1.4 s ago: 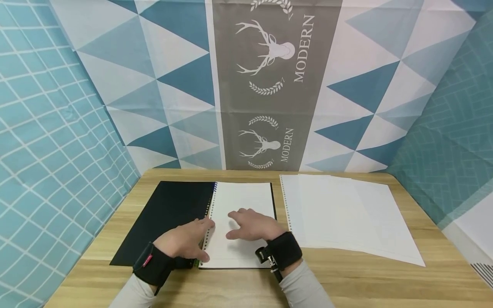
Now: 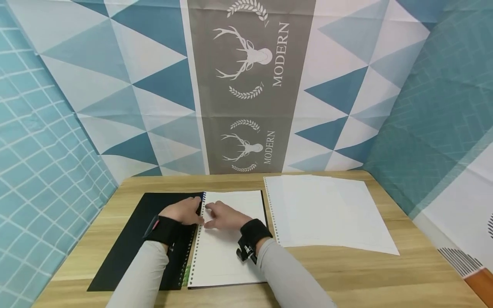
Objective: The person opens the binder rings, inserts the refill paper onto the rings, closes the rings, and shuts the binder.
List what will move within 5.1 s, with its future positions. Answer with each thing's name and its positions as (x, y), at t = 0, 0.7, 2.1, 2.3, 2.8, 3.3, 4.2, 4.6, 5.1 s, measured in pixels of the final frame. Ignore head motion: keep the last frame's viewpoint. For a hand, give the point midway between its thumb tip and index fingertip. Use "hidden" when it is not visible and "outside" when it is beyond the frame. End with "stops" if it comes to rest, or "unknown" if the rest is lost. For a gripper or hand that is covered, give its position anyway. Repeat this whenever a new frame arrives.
left hand: (197, 215) (197, 211) (194, 198) (195, 195) stops

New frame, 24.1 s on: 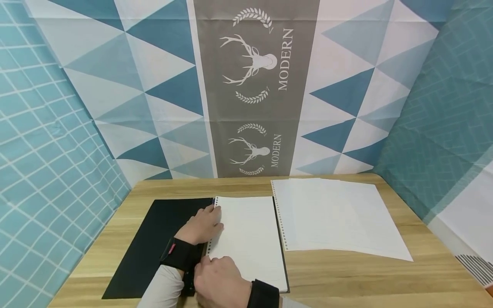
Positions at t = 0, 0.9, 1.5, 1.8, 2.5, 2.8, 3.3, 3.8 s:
left hand: (216, 218) (215, 218) (216, 217) (216, 217) (213, 206) (213, 203) stops

